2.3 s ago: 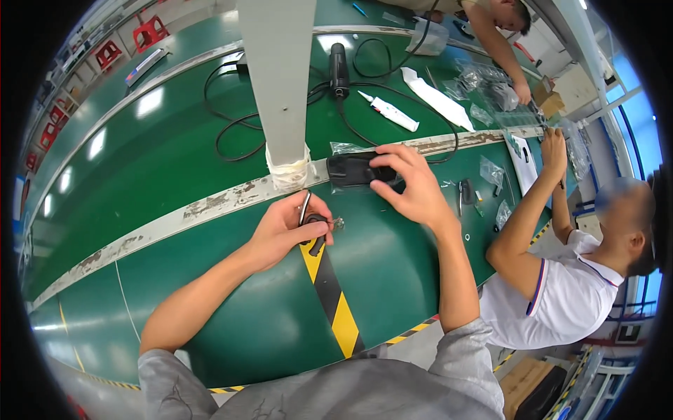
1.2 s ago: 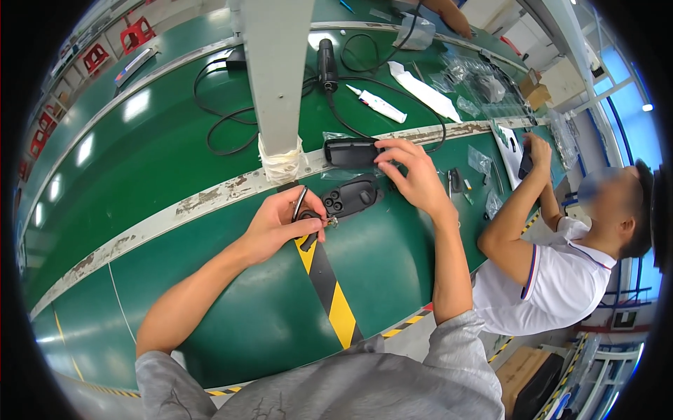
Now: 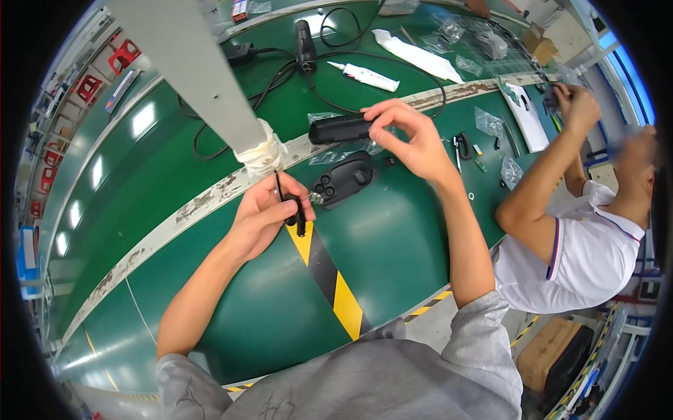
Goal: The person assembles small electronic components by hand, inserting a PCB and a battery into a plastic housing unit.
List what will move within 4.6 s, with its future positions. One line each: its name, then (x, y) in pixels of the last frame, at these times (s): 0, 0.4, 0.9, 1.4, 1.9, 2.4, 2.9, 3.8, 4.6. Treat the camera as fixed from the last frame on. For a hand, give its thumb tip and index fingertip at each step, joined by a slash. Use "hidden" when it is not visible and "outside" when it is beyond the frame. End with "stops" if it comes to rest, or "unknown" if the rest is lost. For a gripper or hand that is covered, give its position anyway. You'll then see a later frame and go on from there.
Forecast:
black earpiece housing with wired circuit board: (296, 212) (302, 212) (302, 207) (300, 209) (305, 207) (297, 194) (299, 194) (304, 198) (305, 198)
left hand: (296, 205)/(297, 192) (302, 207)/(305, 194) (298, 207)/(301, 186) (294, 216)/(291, 192) (301, 216)/(295, 197) (289, 199)/(278, 182) (296, 201)/(286, 186) (302, 206)/(292, 195) (301, 207)/(288, 197)
right hand: (380, 133)/(381, 131) (343, 190)/(334, 178) (332, 205)/(319, 187) (323, 212)/(317, 193) (322, 206)/(319, 195) (325, 203)/(314, 185) (329, 194)/(319, 179) (322, 200)/(315, 185) (323, 202)/(318, 190)

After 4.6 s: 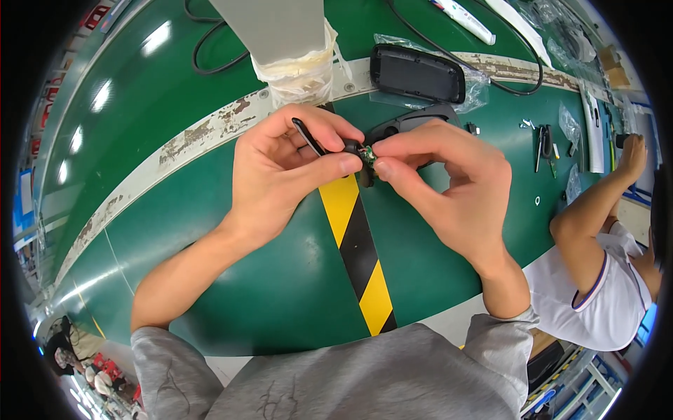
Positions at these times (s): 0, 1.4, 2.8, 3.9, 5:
black earpiece housing with wired circuit board: (360, 155) (354, 168) hidden hidden (256, 251)
left hand: (350, 166)/(334, 148) (349, 184)/(324, 167) unknown
right hand: (386, 167)/(384, 148) (388, 185)/(384, 172) unknown

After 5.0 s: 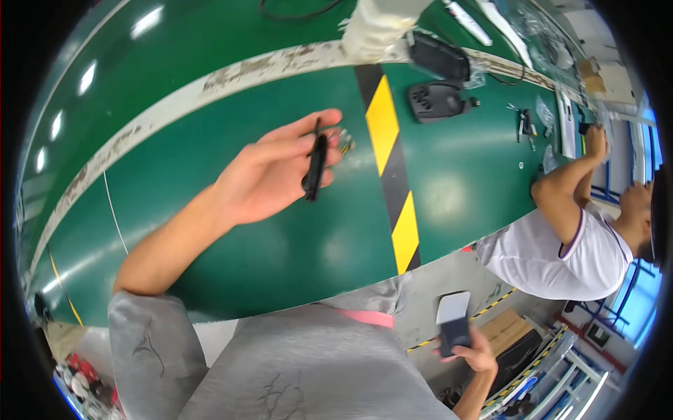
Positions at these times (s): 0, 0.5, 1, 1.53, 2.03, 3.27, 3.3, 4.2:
smartphone in black case: (454, 324) (415, 173) (401, 174) (386, 174) (384, 175) (374, 178) (373, 178) (367, 176)
right hand: (451, 349)/(449, 322) (398, 244)/(399, 176) (365, 243)/(374, 179) (357, 245)/(360, 183) (359, 246)/(361, 179) (353, 251)/(349, 179) (353, 252)/(349, 180) (358, 254)/(352, 173)

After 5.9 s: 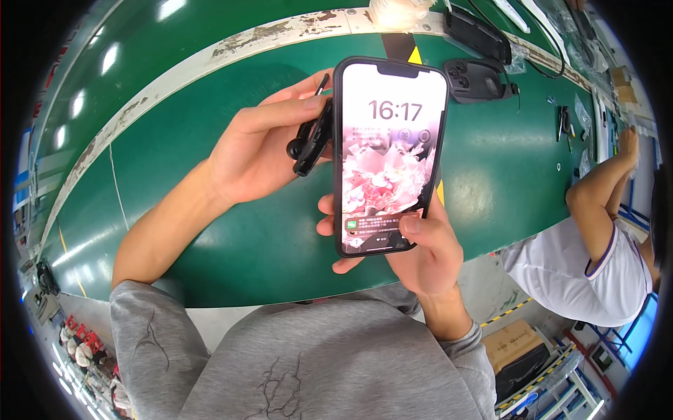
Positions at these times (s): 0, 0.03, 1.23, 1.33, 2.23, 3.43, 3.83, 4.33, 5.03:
black earpiece housing with wired circuit board: (313, 140) (315, 140) (315, 143) (315, 143) (326, 148) (323, 148) (323, 146) (318, 141) (315, 138)
smartphone in black case: (389, 157) (391, 158) (393, 160) (391, 160) (329, 270) (306, 289) (300, 304) (300, 317) (296, 311)
right hand: (412, 212)/(363, 151) (412, 213)/(363, 151) (424, 194)/(365, 157) (428, 185)/(355, 162) (358, 312)/(329, 251) (357, 311)/(318, 263) (361, 314)/(308, 277) (359, 315)/(306, 282) (357, 315)/(300, 277)

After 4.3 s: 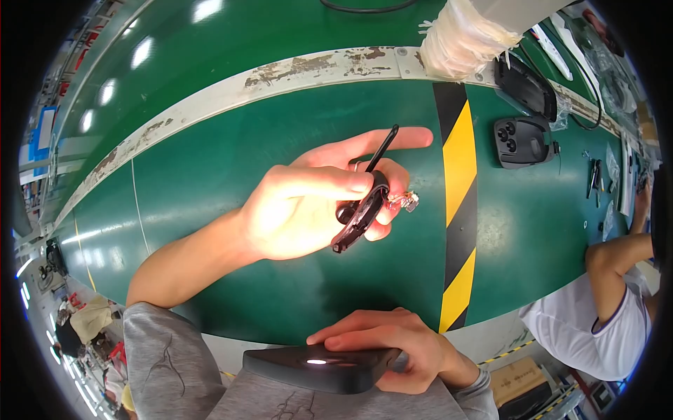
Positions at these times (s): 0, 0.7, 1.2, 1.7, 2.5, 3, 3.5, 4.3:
black earpiece housing with wired circuit board: (361, 211) (358, 209) (358, 212) (356, 206) (355, 206) (356, 207) (367, 207) (338, 178)
smartphone in black case: (321, 367) (318, 363) (317, 348) (316, 328) (329, 339) (400, 366) (358, 345) (411, 293)
left hand: (353, 184)/(424, 142) (359, 185)/(378, 160) (356, 171)/(358, 168) (356, 166)/(361, 157) (360, 165)/(360, 160) (358, 165)/(364, 158) (371, 178)/(413, 148) (340, 144)/(357, 132)
right hand: (376, 367)/(332, 340) (375, 368)/(327, 335) (371, 367)/(331, 326) (373, 362)/(342, 313) (386, 386)/(345, 320) (462, 361)/(352, 358) (415, 334)/(347, 320) (412, 277)/(429, 260)

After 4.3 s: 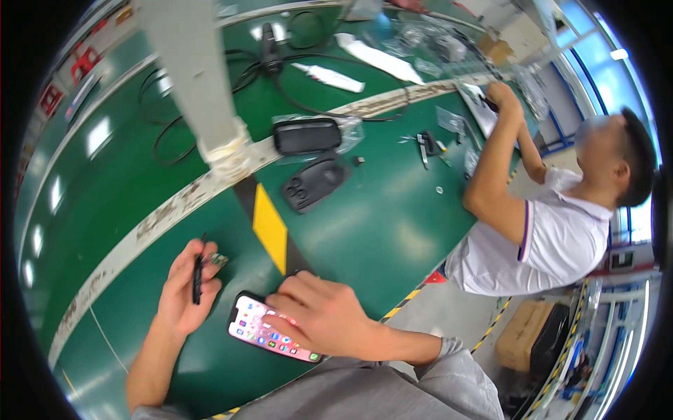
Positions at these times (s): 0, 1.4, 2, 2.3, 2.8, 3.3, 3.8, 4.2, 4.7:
black earpiece housing with wired circuit board: (198, 278) (183, 269) (206, 278) (205, 278) (205, 277) (211, 273) stops
smartphone in black case: (276, 329) (260, 318) (275, 341) (267, 338) (267, 350) (280, 330) (276, 344) stops
left hand: (189, 258)/(196, 246) (166, 261)/(168, 242) (201, 294)/(199, 243) (200, 289)/(202, 239) (196, 289)/(203, 237) (199, 282)/(209, 235) (210, 282)/(209, 233) (208, 281)/(201, 235) (211, 281)/(202, 235)
right hand: (271, 318)/(275, 302) (266, 346)/(267, 274) (269, 358)/(279, 297) (266, 361)/(269, 298) (262, 274)/(254, 266) (235, 257)/(239, 254) (231, 283)/(240, 280) (233, 282)/(241, 281) (234, 278)/(242, 279)

